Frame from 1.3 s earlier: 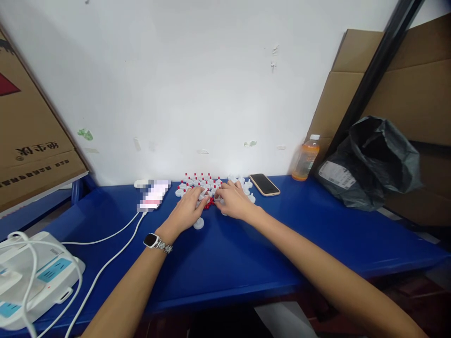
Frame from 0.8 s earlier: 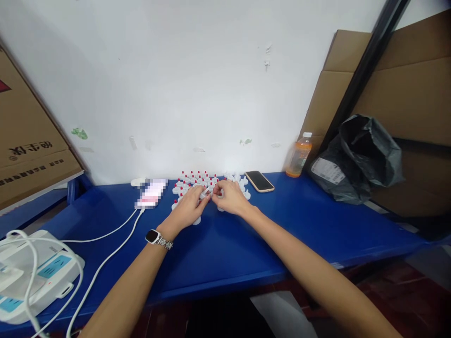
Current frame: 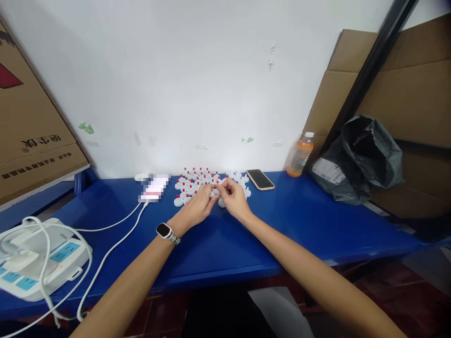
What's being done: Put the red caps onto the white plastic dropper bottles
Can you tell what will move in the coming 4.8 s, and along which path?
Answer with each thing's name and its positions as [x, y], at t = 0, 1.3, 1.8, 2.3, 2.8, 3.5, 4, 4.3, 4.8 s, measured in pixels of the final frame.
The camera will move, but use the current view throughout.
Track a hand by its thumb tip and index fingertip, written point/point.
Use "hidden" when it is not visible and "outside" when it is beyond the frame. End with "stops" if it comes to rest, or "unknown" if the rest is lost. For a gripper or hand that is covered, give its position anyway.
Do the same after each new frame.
white plastic dropper top: [214, 192] [223, 202] stops
white plastic dropper top: hidden [232, 189] [201, 189] [200, 190] [210, 190] [207, 188] [215, 196] hidden hidden
small red cap: [217, 186] [213, 201] stops
small red cap: hidden hidden hidden [210, 193] [213, 185] [209, 181] [214, 189] hidden hidden
left hand: [217, 197]/[219, 191] [219, 205]/[216, 201] [205, 190]/[206, 188] [205, 192]/[204, 193] [213, 195]/[212, 192] [212, 194]/[209, 177] [207, 195]/[208, 193] [214, 196]/[215, 196] [221, 198]/[221, 199]
right hand: [218, 185]/[222, 192] [233, 186]/[232, 187] [212, 190]/[212, 192] [210, 194]/[212, 195] [215, 182]/[217, 184] [209, 182]/[217, 187] [214, 189]/[216, 189] [232, 190]/[232, 192] [241, 191]/[241, 191]

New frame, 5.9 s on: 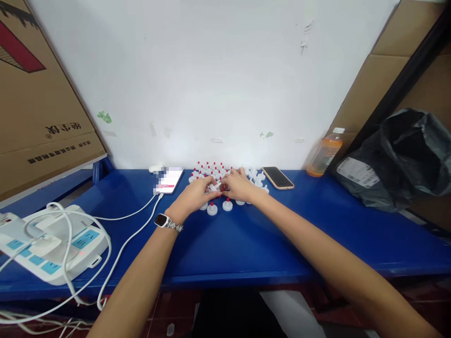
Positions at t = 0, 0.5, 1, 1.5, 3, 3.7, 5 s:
white plastic dropper top: [213, 188] [215, 188] [218, 185] [227, 182] hidden hidden hidden
white plastic dropper top: hidden hidden hidden hidden hidden [255, 179] [223, 187]
small red cap: hidden [222, 191] [227, 179] [230, 176] hidden hidden hidden
left hand: [222, 193]/[217, 189] [222, 193]/[217, 189] [226, 189]/[221, 188] [231, 186]/[231, 184] [235, 183]/[236, 183] [246, 186]/[246, 180] [228, 192]/[226, 188]
right hand: [222, 192]/[224, 192] [225, 192]/[225, 193] [227, 181]/[229, 183] [231, 174]/[237, 180] [247, 171]/[246, 174] [253, 176]/[253, 179] [227, 176]/[227, 178]

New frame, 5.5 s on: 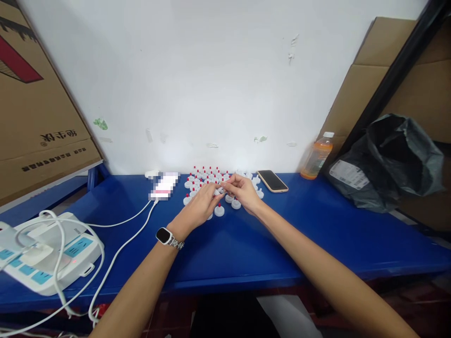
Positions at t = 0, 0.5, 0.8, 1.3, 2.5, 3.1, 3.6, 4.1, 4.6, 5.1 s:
white plastic dropper top: [219, 192] [223, 189] [221, 202] [221, 199] hidden hidden hidden hidden hidden hidden
white plastic dropper top: hidden hidden hidden hidden [250, 186] [239, 190] [208, 189] [207, 191] [216, 194] [215, 193]
small red cap: [222, 185] [226, 182] [224, 199] hidden hidden hidden hidden hidden hidden hidden
small red cap: hidden hidden hidden hidden hidden hidden hidden [216, 197] [221, 188] [221, 187]
left hand: [223, 196]/[223, 190] [227, 197]/[225, 180] [218, 188]/[219, 180] [220, 196]/[219, 195] [237, 198]/[227, 204] [247, 195]/[249, 185] [212, 192]/[212, 189] [213, 193]/[213, 194] [220, 199]/[220, 194] [219, 197]/[218, 193]
right hand: [221, 183]/[228, 186] [226, 185]/[233, 189] [226, 200]/[229, 203] [224, 205]/[227, 200] [248, 187]/[247, 184] [244, 186]/[246, 187] [219, 197]/[220, 194] [217, 196]/[218, 197] [221, 187]/[221, 188] [222, 185]/[222, 185]

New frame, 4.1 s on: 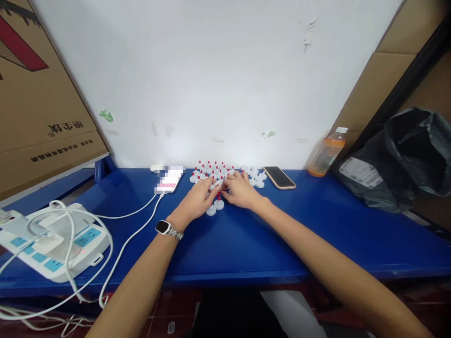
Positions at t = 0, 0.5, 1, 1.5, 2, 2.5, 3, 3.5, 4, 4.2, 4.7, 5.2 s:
white plastic dropper top: [214, 186] [223, 189] [222, 188] [223, 188] [223, 188] [232, 196] hidden hidden hidden hidden hidden hidden
white plastic dropper top: hidden hidden hidden hidden hidden hidden [254, 176] [230, 176] [215, 185] [217, 185] [222, 186] [224, 188]
small red cap: [222, 192] [229, 183] [228, 181] [227, 182] [227, 183] [231, 189] hidden hidden hidden hidden hidden hidden
left hand: [220, 188]/[219, 189] [228, 193]/[227, 188] [226, 192]/[225, 187] [227, 192]/[227, 188] [225, 195]/[222, 175] [226, 194]/[228, 195] [246, 183]/[245, 186] [228, 181]/[228, 178] [220, 189]/[217, 189] [220, 189]/[219, 188] [226, 191]/[227, 186] [230, 194]/[232, 177]
right hand: [223, 191]/[225, 192] [229, 181]/[228, 183] [230, 180]/[229, 180] [228, 179]/[232, 184] [227, 183]/[232, 187] [233, 190]/[232, 189] [256, 175]/[254, 177] [235, 175]/[231, 179] [226, 187]/[226, 186] [225, 182]/[224, 183] [225, 175]/[228, 178] [225, 180]/[234, 182]

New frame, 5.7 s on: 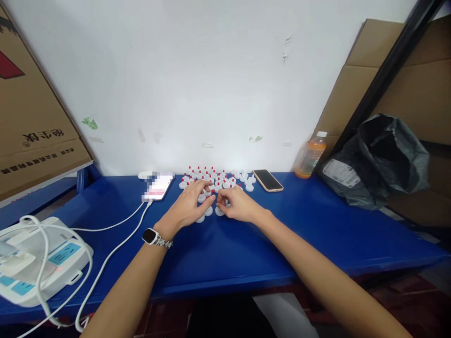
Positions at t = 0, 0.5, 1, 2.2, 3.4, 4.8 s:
white plastic dropper top: hidden [253, 179] [236, 183] [210, 191] [211, 196] hidden
left hand: [215, 197]/[215, 185] [239, 189]/[240, 189] [242, 188]/[242, 180] [217, 194]/[215, 194] [203, 196]/[206, 176] [215, 186]/[215, 182]
right hand: [221, 205]/[221, 207] [251, 183]/[249, 179] [241, 176]/[240, 180] [215, 180]/[218, 181] [212, 192]/[217, 195] [220, 177]/[219, 181]

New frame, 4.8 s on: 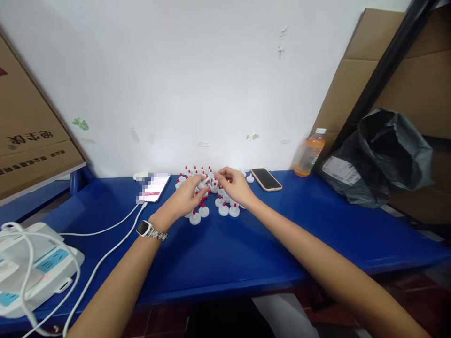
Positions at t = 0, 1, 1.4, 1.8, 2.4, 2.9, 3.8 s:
white plastic dropper top: [209, 180] [206, 194] [207, 195] [207, 193] [216, 201] hidden hidden
white plastic dropper top: hidden hidden hidden hidden hidden [241, 171] [197, 190]
small red cap: hidden [211, 187] [210, 188] [207, 185] [216, 194] hidden hidden
left hand: [210, 187]/[210, 183] [211, 197]/[211, 197] [212, 201]/[214, 192] [212, 198]/[214, 184] [211, 193]/[214, 195] [228, 181]/[231, 183] [203, 193]/[202, 189]
right hand: [215, 177]/[215, 181] [210, 184]/[214, 186] [209, 187]/[213, 191] [207, 187]/[213, 189] [220, 197]/[219, 199] [241, 173]/[241, 170] [211, 189]/[212, 188]

